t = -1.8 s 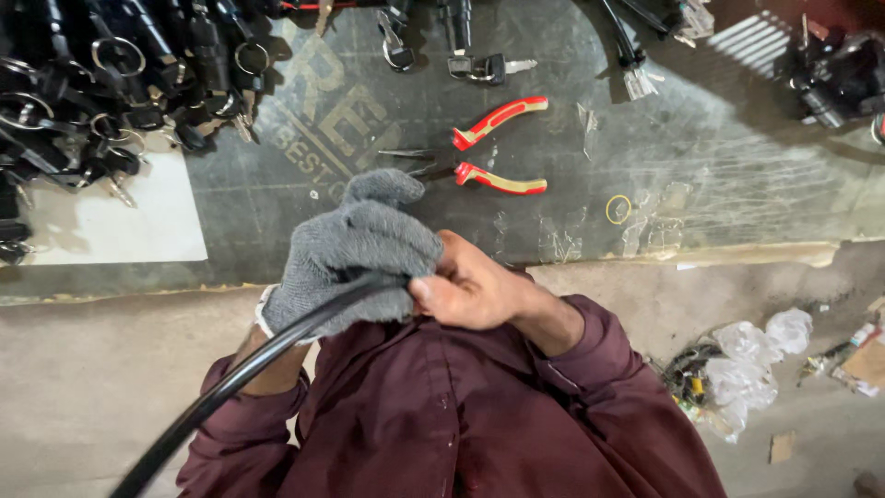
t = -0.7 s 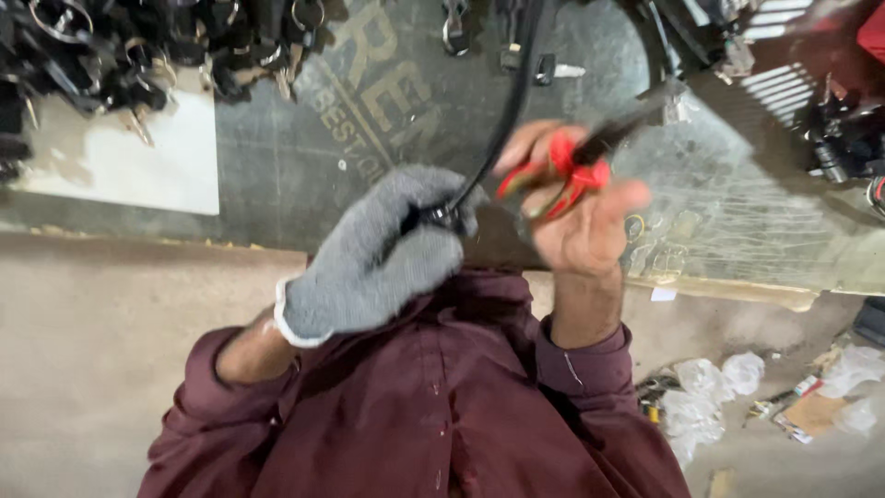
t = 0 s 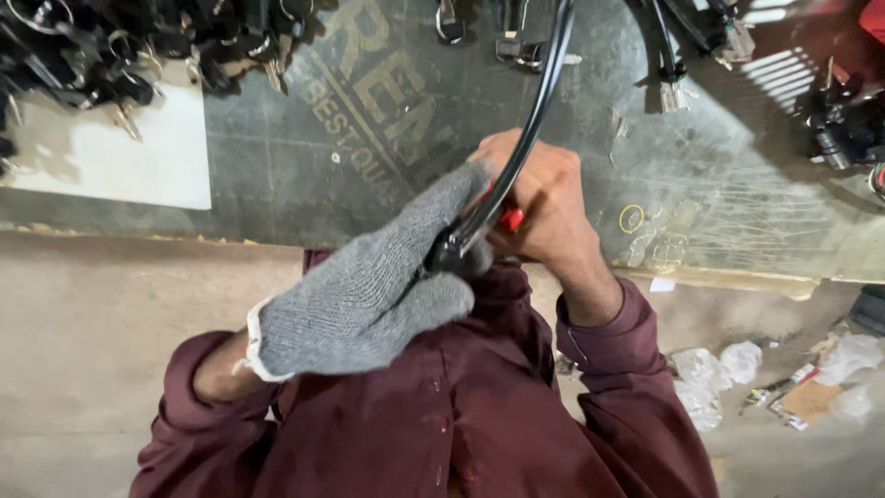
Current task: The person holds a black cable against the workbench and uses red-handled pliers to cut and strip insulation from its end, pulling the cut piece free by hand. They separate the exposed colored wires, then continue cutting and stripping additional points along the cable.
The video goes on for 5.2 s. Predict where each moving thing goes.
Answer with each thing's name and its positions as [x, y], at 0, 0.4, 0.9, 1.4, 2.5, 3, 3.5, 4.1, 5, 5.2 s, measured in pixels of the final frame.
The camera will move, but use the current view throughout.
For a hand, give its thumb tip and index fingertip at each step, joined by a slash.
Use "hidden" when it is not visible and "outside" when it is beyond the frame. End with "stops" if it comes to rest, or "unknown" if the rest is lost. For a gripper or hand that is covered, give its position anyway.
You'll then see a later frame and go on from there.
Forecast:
red-handled pliers: [506, 219] [480, 203] [491, 225] [477, 225] [499, 120] stops
black cable with ignition switch: [520, 152] [544, 139] [571, 137] [572, 146] hidden hidden hidden hidden hidden hidden
black cable with ignition switch: hidden hidden hidden hidden hidden outside [513, 8] [511, 341] [585, 295] [520, 129]
left hand: [463, 292]/[467, 172] [465, 246]/[431, 146] [428, 238]/[433, 174] [448, 247]/[434, 154] unknown
right hand: [459, 198]/[472, 171] [449, 190]/[476, 179] [474, 228]/[501, 209] [450, 220]/[476, 200] unknown

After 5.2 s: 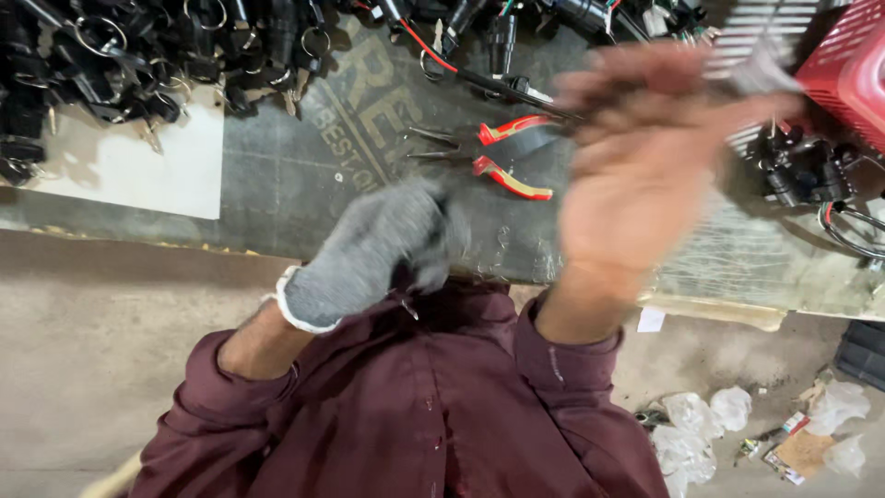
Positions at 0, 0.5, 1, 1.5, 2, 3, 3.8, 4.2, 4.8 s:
red-handled pliers: [487, 151] [487, 151] [487, 151] [487, 151] [487, 151] [564, 182] [472, 222] [475, 235] [462, 236]
black cable with ignition switch: [505, 155] [314, 172] [276, 169] [334, 124] [299, 202] [505, 142] [489, 147] [519, 155] [525, 148]
left hand: [427, 194]/[459, 223] [419, 205]/[421, 186] [438, 238]/[427, 162] [451, 250]/[465, 211] [439, 265]/[440, 247] [445, 256]/[448, 202] [449, 264]/[427, 167] [440, 257]/[438, 187] [432, 251]/[422, 169]
right hand: [743, 153]/[671, 93] [459, 231]/[480, 183] [456, 239]/[460, 196] [461, 235]/[432, 219] [439, 271]/[412, 265] [497, 213]/[496, 198] [447, 227]/[466, 197] [455, 234]/[485, 218] [444, 248]/[468, 223]

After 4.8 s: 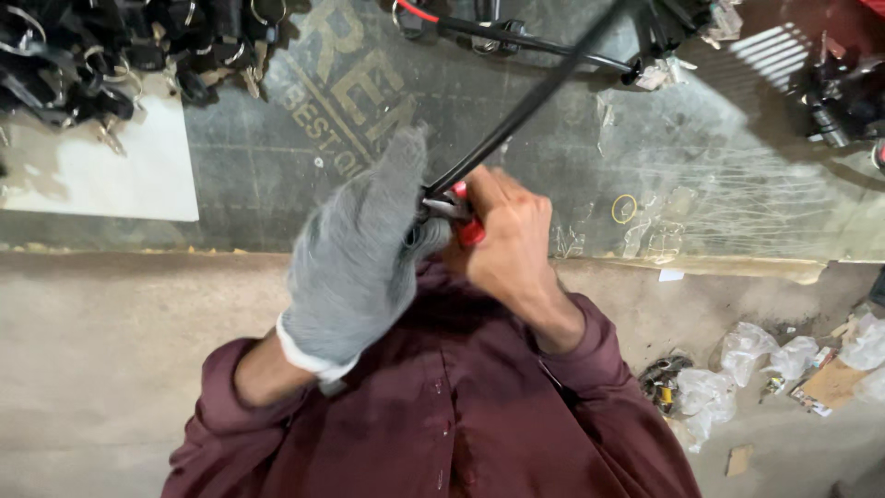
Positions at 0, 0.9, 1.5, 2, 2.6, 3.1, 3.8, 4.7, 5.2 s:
red-handled pliers: [460, 214] [482, 112] stops
black cable with ignition switch: [501, 36] [459, 26] [489, 154] [377, 268] [570, 349] [398, 106] [277, 194] [278, 107] [273, 155]
left hand: [428, 235]/[406, 147] [158, 81]/outside [452, 273]/[448, 258] [304, 176]/[339, 165] [517, 358]/[536, 349] [379, 179]/[410, 156] [443, 218]/[425, 184] [418, 198]/[386, 124] [444, 257]/[459, 193]
right hand: [445, 226]/[468, 197] [468, 39]/outside [513, 148]/[459, 127] [404, 282]/[415, 263] outside/[736, 375] [481, 158]/[450, 113] [447, 206]/[440, 169] [432, 204]/[436, 162] [451, 232]/[427, 195]

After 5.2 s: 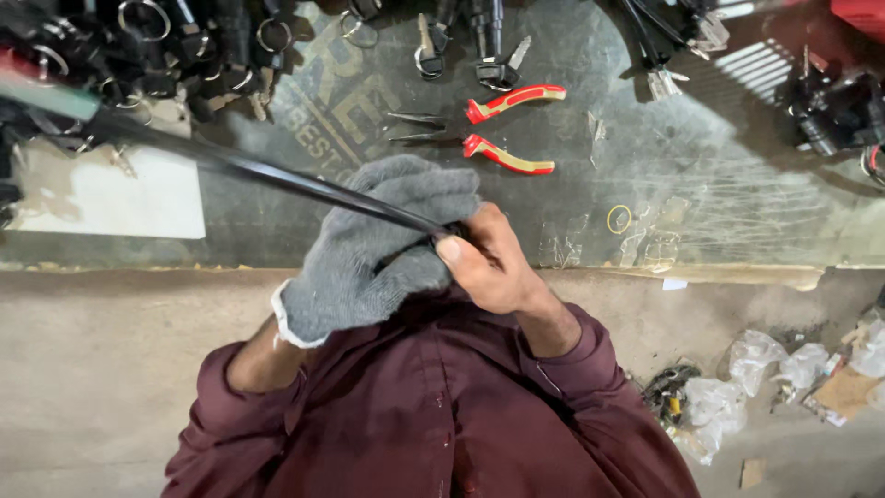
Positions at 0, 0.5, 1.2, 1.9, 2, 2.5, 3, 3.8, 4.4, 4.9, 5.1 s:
red-handled pliers: [477, 130] [477, 130] [487, 139] [442, 217] [447, 221] [438, 219] [460, 231] [449, 225] [445, 206] [462, 155] [462, 155]
black cable with ignition switch: [277, 176] [298, 228] [408, 100] [493, 123] [492, 132] [434, 125] [487, 131] [503, 139] [488, 119] hidden hidden
black cable with ignition switch: hidden hidden hidden hidden hidden hidden hidden hidden hidden [506, 13] [558, 87]
left hand: [443, 270]/[456, 207] [434, 280]/[435, 253] [387, 207]/[398, 181] [365, 263]/[399, 267] [361, 259]/[400, 263] [426, 266]/[384, 175] [408, 251]/[392, 186] [428, 287]/[416, 195] [393, 248]/[358, 150] unknown
right hand: [450, 245]/[426, 209] [440, 284]/[406, 276] [463, 160]/[508, 114] [448, 213]/[433, 188] [420, 209]/[430, 189] [423, 232]/[437, 191] [443, 236]/[467, 212] [408, 223]/[446, 201] [425, 195]/[454, 166] [474, 32]/[518, 12] [515, 142]/[522, 116]

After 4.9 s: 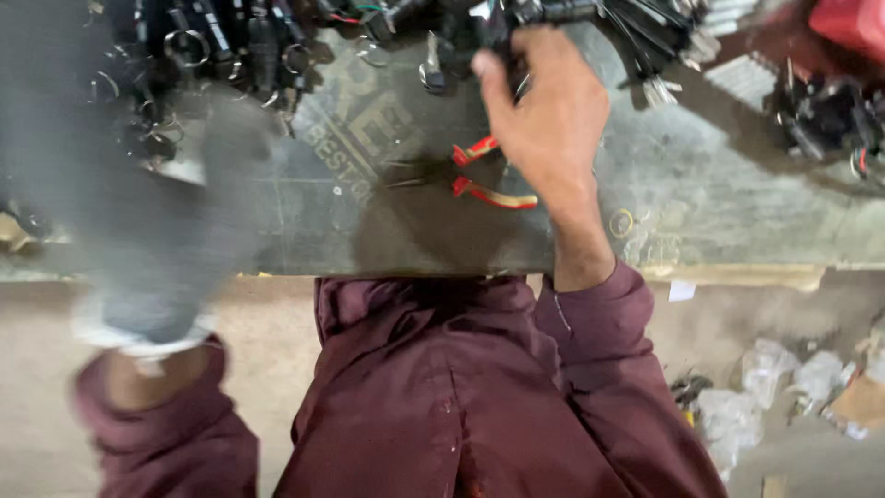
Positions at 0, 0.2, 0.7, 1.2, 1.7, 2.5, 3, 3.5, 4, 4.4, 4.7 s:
black cable with ignition switch: [509, 35] [558, 99] [459, 175] [397, 277] [433, 253] [486, 152] [286, 235] [273, 200] [296, 154] [296, 187] [296, 279]
right hand: [480, 52]/[519, 34] [521, 150]/[526, 126] [483, 178]/[414, 208] [411, 305]/[407, 283] [477, 285]/[459, 247] [648, 169]/[609, 102] [465, 245]/[453, 191] [452, 244]/[447, 198] [453, 221]/[441, 211] [448, 255]/[415, 220] [450, 298]/[410, 267]

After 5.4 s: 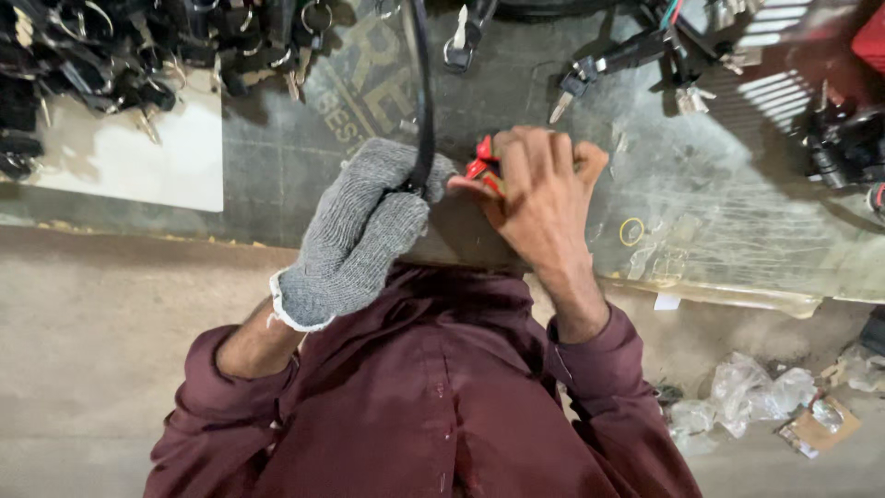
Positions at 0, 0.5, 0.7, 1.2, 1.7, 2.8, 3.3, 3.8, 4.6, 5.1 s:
red-handled pliers: [483, 160] [479, 208] [483, 197] [476, 220] [468, 231] [456, 215] [504, 151] stops
black cable with ignition switch: [423, 90] [489, 118] [488, 125] [495, 136] [479, 134] [498, 122] hidden hidden hidden hidden
black cable with ignition switch: hidden hidden hidden hidden hidden hidden hidden hidden [374, 270] [530, 355]
left hand: [410, 209]/[427, 184] [456, 268]/[426, 154] [446, 278]/[426, 168] [437, 274]/[431, 172] [419, 249]/[412, 179] [422, 244]/[409, 156] unknown
right hand: [461, 183]/[499, 138] [483, 204]/[471, 170] [487, 199]/[464, 148] [454, 214]/[465, 188] [453, 236]/[482, 208] [443, 207]/[461, 182] unknown

